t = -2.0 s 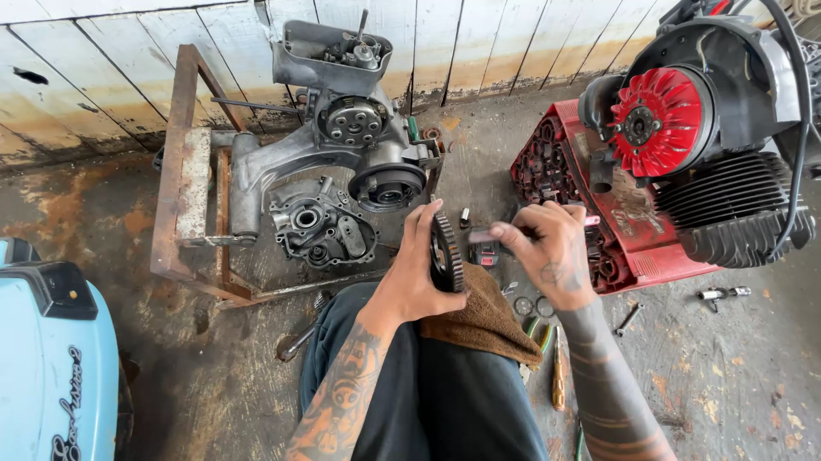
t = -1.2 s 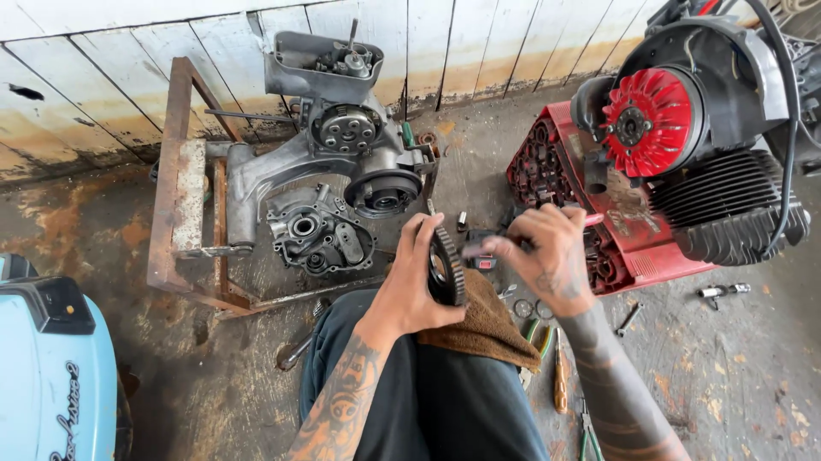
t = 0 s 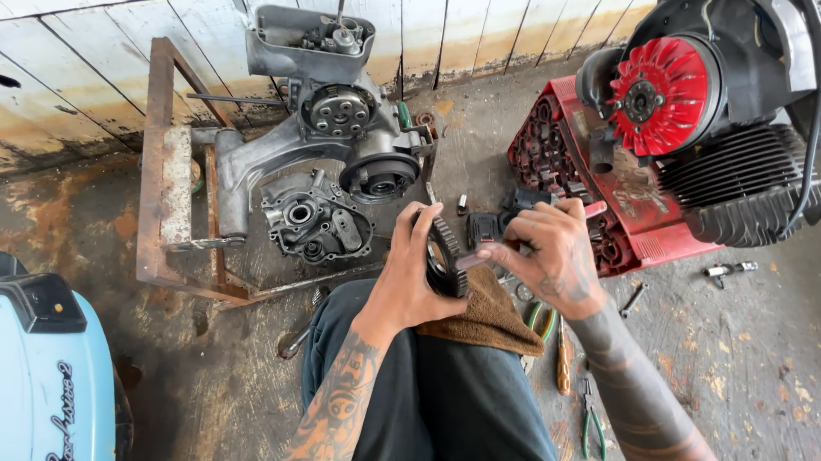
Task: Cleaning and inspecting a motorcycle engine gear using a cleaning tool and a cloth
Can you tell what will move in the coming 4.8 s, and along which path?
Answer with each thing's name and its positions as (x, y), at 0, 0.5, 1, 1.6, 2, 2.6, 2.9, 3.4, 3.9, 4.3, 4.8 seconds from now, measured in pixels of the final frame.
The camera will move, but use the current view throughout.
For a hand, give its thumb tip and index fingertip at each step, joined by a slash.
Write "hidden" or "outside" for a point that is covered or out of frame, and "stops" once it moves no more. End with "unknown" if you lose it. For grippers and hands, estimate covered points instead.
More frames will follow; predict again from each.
pink-handled toothbrush: (518, 243) (522, 240) (549, 232) (527, 232) (518, 241) (516, 234) (522, 234) (539, 224) (511, 255) (517, 241) (526, 236)
left hand: (464, 296)/(439, 200) (464, 296)/(441, 198) (464, 296)/(439, 197) (462, 302)/(440, 203) (465, 303)/(442, 204) (463, 300)/(437, 202) (460, 300)/(437, 201) (461, 303)/(439, 206) (464, 307)/(452, 217) (464, 304)/(443, 208) (463, 302)/(448, 203)
right hand: (473, 250)/(510, 250) (480, 240)/(516, 245) (517, 235)/(548, 242) (487, 235)/(522, 236) (475, 250)/(511, 242) (471, 242)/(508, 233) (476, 239)/(513, 234) (498, 223)/(535, 223) (469, 265)/(504, 259) (476, 248)/(513, 241) (487, 239)/(522, 239)

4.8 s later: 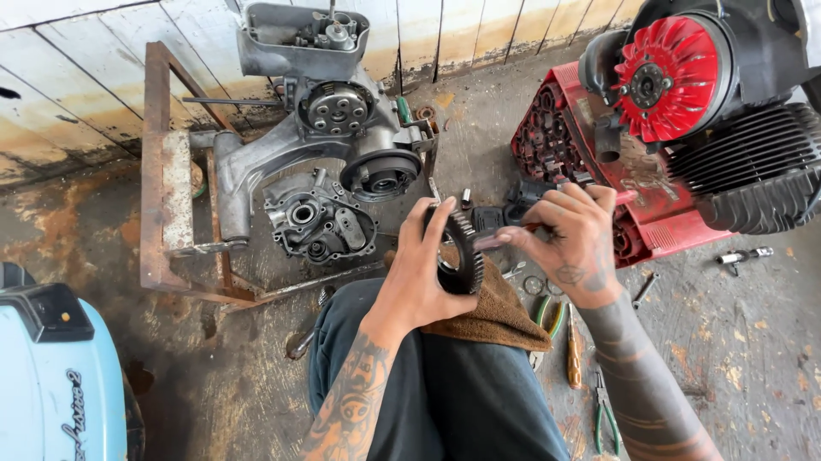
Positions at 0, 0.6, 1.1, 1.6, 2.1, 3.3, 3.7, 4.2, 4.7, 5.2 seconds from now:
pink-handled toothbrush: (532, 228) (516, 244) (535, 237) (527, 234) (543, 230) (544, 231) (544, 233) (532, 240) stops
left hand: (470, 297)/(451, 195) (472, 294)/(440, 194) (472, 294)/(438, 193) (470, 291)/(438, 191) (471, 291)/(437, 189) (481, 291)/(437, 190) stops
right hand: (492, 232)/(529, 231) (474, 251)/(505, 246) (492, 240)/(527, 234) (484, 242)/(524, 233) (502, 235)/(540, 231) (504, 232)/(540, 233) (504, 235)/(535, 236) (493, 243)/(525, 241) (483, 246)/(519, 241) (485, 249)/(522, 243)

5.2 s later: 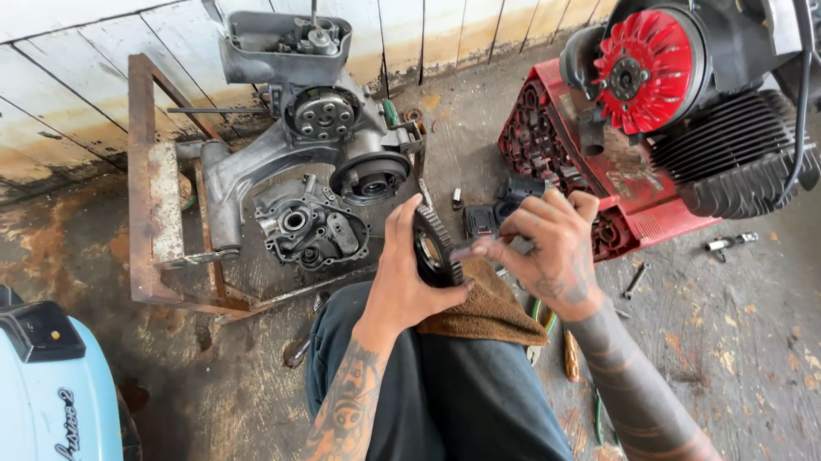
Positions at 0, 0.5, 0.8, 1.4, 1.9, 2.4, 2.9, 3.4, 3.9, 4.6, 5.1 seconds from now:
pink-handled toothbrush: (511, 237) (507, 241) (513, 236) (525, 232) (519, 260) (502, 259) (508, 252) (508, 247) (510, 240) (508, 249) (511, 248)
left hand: (472, 287)/(420, 190) (471, 286)/(417, 190) (471, 286)/(417, 191) (465, 290)/(416, 192) (463, 300)/(414, 198) (477, 299)/(424, 200) (478, 293)/(436, 194) (476, 292)/(441, 198) stops
right hand: (468, 247)/(505, 240) (462, 249)/(500, 242) (470, 242)/(506, 242) (486, 236)/(527, 239) (497, 250)/(503, 275) (466, 265)/(489, 268) (468, 268)/(503, 256) (463, 263)/(501, 250) (469, 251)/(505, 242) (466, 264)/(500, 246) (468, 263)/(503, 246)

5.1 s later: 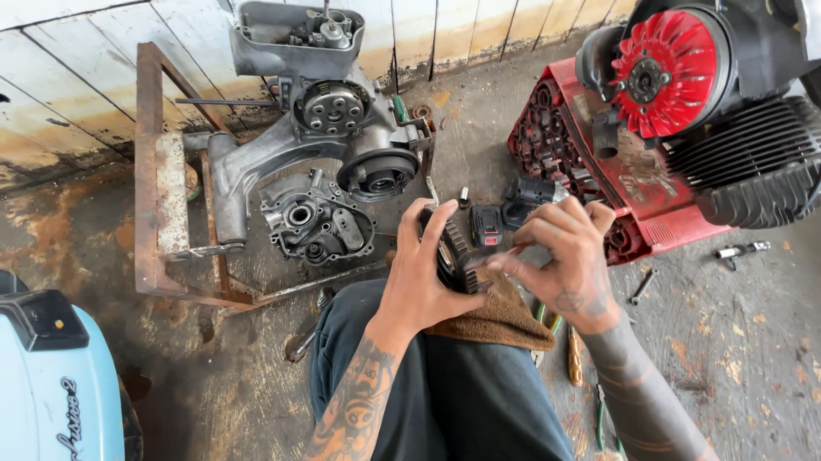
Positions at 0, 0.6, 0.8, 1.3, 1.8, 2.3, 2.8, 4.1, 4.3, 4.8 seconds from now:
pink-handled toothbrush: (523, 248) (564, 231) (534, 243) (516, 248) (521, 244) (526, 242) (536, 250) (547, 261) (534, 264) (541, 259)
right hand: (479, 262)/(515, 246) (521, 243)/(553, 234) (494, 261)/(528, 246) (475, 263)/(514, 247) (479, 262)/(517, 247) (485, 259)/(524, 245) (493, 262)/(528, 254) (508, 273)/(535, 266) (492, 270)/(524, 265) (499, 267)/(533, 260)

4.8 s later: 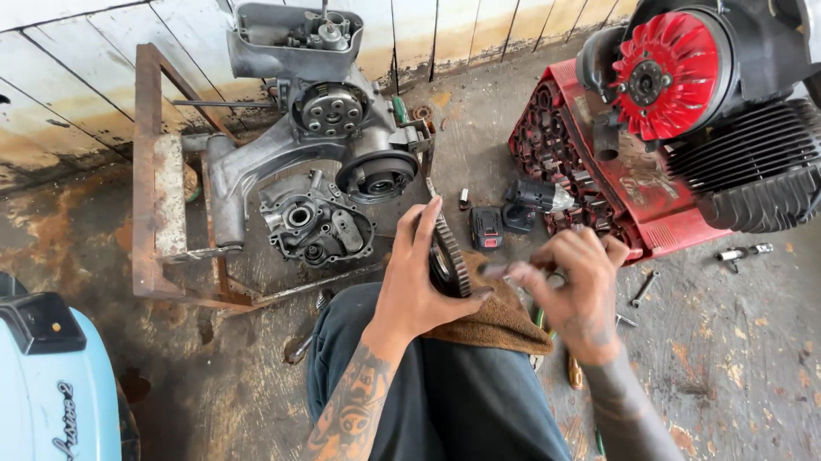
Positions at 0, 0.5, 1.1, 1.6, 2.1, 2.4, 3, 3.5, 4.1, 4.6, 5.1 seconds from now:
pink-handled toothbrush: (540, 265) (526, 266) (560, 263) (517, 276) (563, 252) (534, 262) (527, 270) (534, 266) (534, 263) (529, 264) (540, 258)
left hand: (488, 301)/(439, 196) (484, 293)/(448, 193) (487, 293)/(444, 193) (488, 294)/(450, 195) (487, 293)/(448, 194) (484, 296)/(450, 197) (489, 299)/(454, 198) (492, 297)/(455, 200) (484, 297)/(450, 196) (486, 299)/(455, 199) (490, 301)/(458, 200)
right hand: (498, 273)/(532, 266) (484, 274)/(517, 264) (518, 270)/(547, 259) (481, 283)/(512, 273) (524, 260)/(551, 252) (496, 276)/(525, 264) (485, 284)/(517, 271) (495, 281)/(526, 269) (490, 275)/(528, 263) (491, 271)/(524, 265) (498, 267)/(535, 262)

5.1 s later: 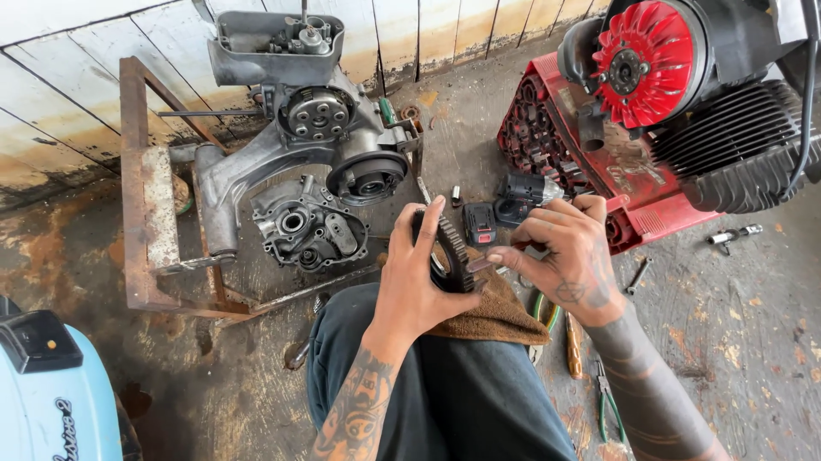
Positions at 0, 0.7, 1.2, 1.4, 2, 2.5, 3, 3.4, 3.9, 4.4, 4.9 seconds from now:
pink-handled toothbrush: (523, 247) (511, 254) (550, 245) (527, 253) (504, 253) (528, 252) (515, 251) (522, 246) (518, 252) (522, 246) (526, 243)
right hand: (482, 258)/(519, 252) (471, 262)/(504, 255) (513, 250)/(538, 247) (491, 259)/(521, 253) (462, 268)/(496, 256) (490, 261)/(524, 256) (474, 254)/(512, 256) (483, 245)/(516, 252) (478, 257)/(515, 255) (483, 251)/(520, 250) (490, 242)/(523, 244)

